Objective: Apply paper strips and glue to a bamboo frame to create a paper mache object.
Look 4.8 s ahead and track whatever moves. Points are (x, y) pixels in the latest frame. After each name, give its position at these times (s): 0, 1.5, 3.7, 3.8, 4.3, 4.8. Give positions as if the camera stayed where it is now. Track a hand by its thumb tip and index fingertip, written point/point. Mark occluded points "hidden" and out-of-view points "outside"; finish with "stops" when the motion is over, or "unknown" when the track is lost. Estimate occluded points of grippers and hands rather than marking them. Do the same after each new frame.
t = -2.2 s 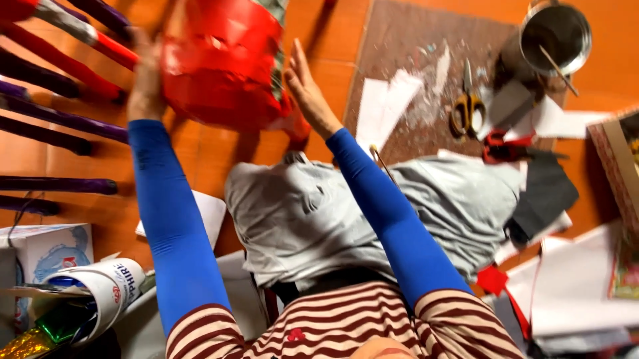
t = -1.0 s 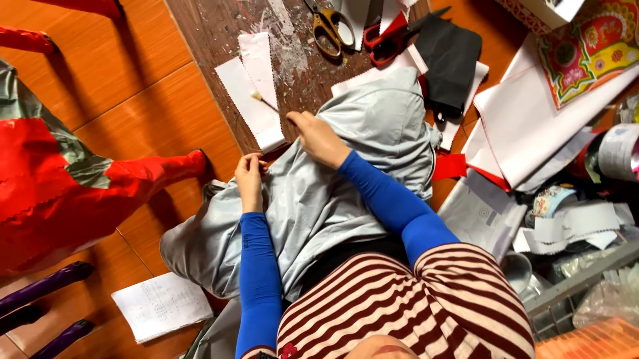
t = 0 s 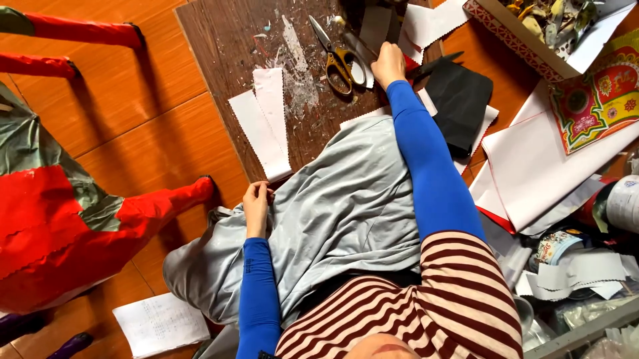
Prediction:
wooden glue brush: (359, 42) (332, 60) hidden hidden (247, 214) (231, 201)
grey paper piece: (375, 28) (354, 55) hidden (265, 122) (248, 183) (258, 176)
left hand: (263, 183)/(268, 183) (268, 188)/(272, 188) (364, 235)/(373, 229) (303, 201)/(314, 198) (245, 178)/(252, 178) (253, 185)/(241, 165)
right hand: (375, 62)/(383, 54) (369, 68)/(365, 67) unknown

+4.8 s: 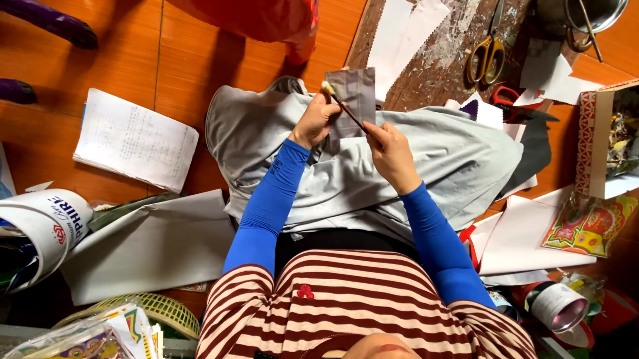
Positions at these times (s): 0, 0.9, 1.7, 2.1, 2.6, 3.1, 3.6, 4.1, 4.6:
wooden glue brush: (347, 111) (373, 114) (361, 135) (380, 123) (400, 100) (360, 120) (374, 105) (549, 25) outside
grey paper piece: (351, 100) (353, 88) (354, 75) (352, 77) (361, 91) (361, 86) (357, 91) (363, 96) (408, 96)
left hand: (343, 105)/(346, 76) (339, 101)/(343, 69) (334, 75)/(352, 66) (332, 79)/(355, 72) (341, 87)/(364, 83) (317, 67)/(371, 75) (349, 93)/(350, 66) (359, 90)/(359, 55) (395, 51)/(427, 35)
right hand: (371, 136)/(366, 124) (392, 146)/(392, 133) (382, 164)/(380, 153) (401, 153)/(403, 144) (413, 133)/(417, 125) (387, 149)/(386, 142) (404, 139)/(403, 130) (556, 50)/(554, 43) (459, 54)/outside

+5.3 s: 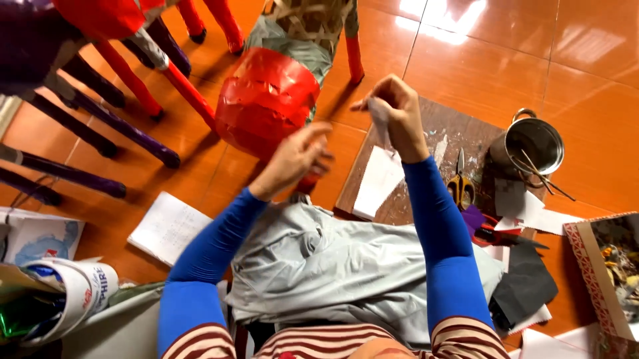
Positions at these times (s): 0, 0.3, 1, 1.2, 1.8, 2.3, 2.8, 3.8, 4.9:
grey paper piece: (380, 120) (354, 73) (333, 45) (330, 53) (334, 48) (334, 42) (333, 40) hidden (328, 52)
left hand: (326, 143)/(334, 133) (355, 97)/(339, 53) (333, 8)/outside (333, 13)/outside (338, 25)/outside (335, 14)/outside (335, 23)/outside unknown
right hand: (371, 98)/(372, 97) (374, 43)/(374, 47) (354, 1)/(345, 11) (351, 7)/(343, 15) (355, 19)/(343, 16) (345, 60)/(333, 45) (361, 10)/outside (386, 156)/(381, 151) (493, 203)/(505, 206)

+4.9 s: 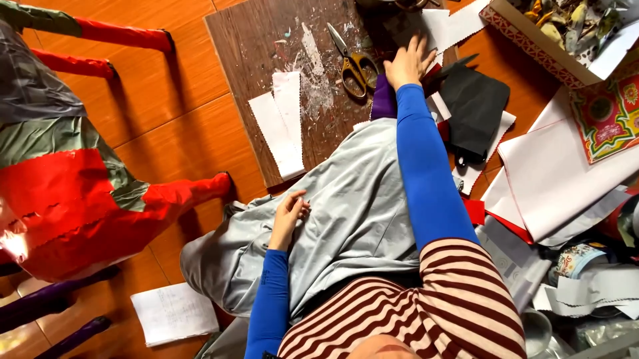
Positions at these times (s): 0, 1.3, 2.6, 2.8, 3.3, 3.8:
wooden glue brush: hidden (407, 12) (215, 246) (226, 212) (243, 236) (257, 225)
grey paper piece with checkered print: (407, 28) (293, 198) (295, 161) (297, 163) (281, 165) (280, 172)
left hand: (301, 199)/(306, 193) (282, 203)/(281, 196) (267, 203)/(259, 189) (264, 207)/(253, 186) (235, 203)/(241, 186) (235, 203)/(248, 185)
right hand: (386, 63)/(400, 55) (406, 32)/(398, 12) (306, 208)/(298, 203) (314, 190)/(307, 184) (327, 214)/(321, 211) (335, 209)/(328, 202)

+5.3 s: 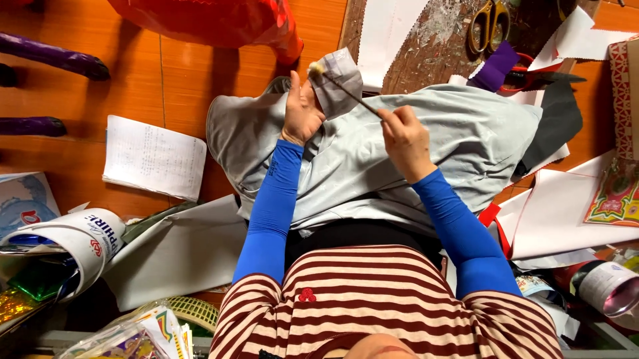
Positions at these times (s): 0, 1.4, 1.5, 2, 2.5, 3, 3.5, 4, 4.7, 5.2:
red paper-covered bamboo horse frame: (205, 20) outside outside outside outside outside outside outside outside outside
wooden glue brush: (349, 93) outside stops
grey paper piece with checkered print: (336, 82) (252, 136) (227, 146) (152, 102) outside outside outside outside outside hidden
left hand: (295, 74)/(329, 66) (207, 144)/(225, 132) (185, 156)/(206, 129) (99, 60)/(141, 71) outside outside outside outside outside (310, 91)/(304, 70)
right hand: (386, 121)/(383, 111) (260, 62)/(256, 16) (266, 56)/(264, 18) (410, 59)/(405, 27) (395, 80)/(389, 46) (379, 90)/(375, 56) (373, 91)/(368, 55) (371, 80)/(364, 55) (370, 84)/(364, 55) (366, 75)/(362, 58)

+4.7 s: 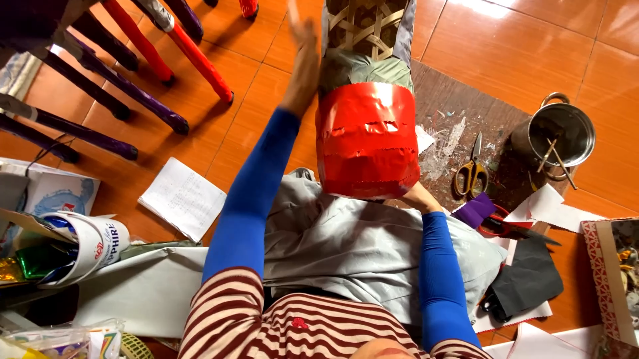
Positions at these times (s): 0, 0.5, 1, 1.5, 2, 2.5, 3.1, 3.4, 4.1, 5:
red paper-covered bamboo horse frame: (366, 105) (365, 100) (305, 68) (303, 78) stops
wooden glue brush: (547, 156) (547, 156) (547, 156) (547, 156) (567, 156) (588, 157) (521, 160) (432, 152) (385, 192) (399, 146)
left hand: (308, 31)/(296, 9) (344, 179)/(344, 165) (294, 142)/(291, 131) (285, 171)/(280, 164) (368, 199)/(358, 192) (374, 202)/(362, 203) (370, 203)/(366, 200) (375, 204)/(372, 199) (370, 209)/(376, 205) (363, 203)/(367, 202)
right hand: (386, 187)/(385, 169) (384, 189)/(384, 177) (326, 167)/(330, 150) (407, 187)/(402, 184) (524, 203)/(524, 205) (555, 181)/(550, 178) (510, 187)/(517, 177) (439, 203)/(437, 193) (404, 248)/(399, 236) (401, 184)/(399, 177)

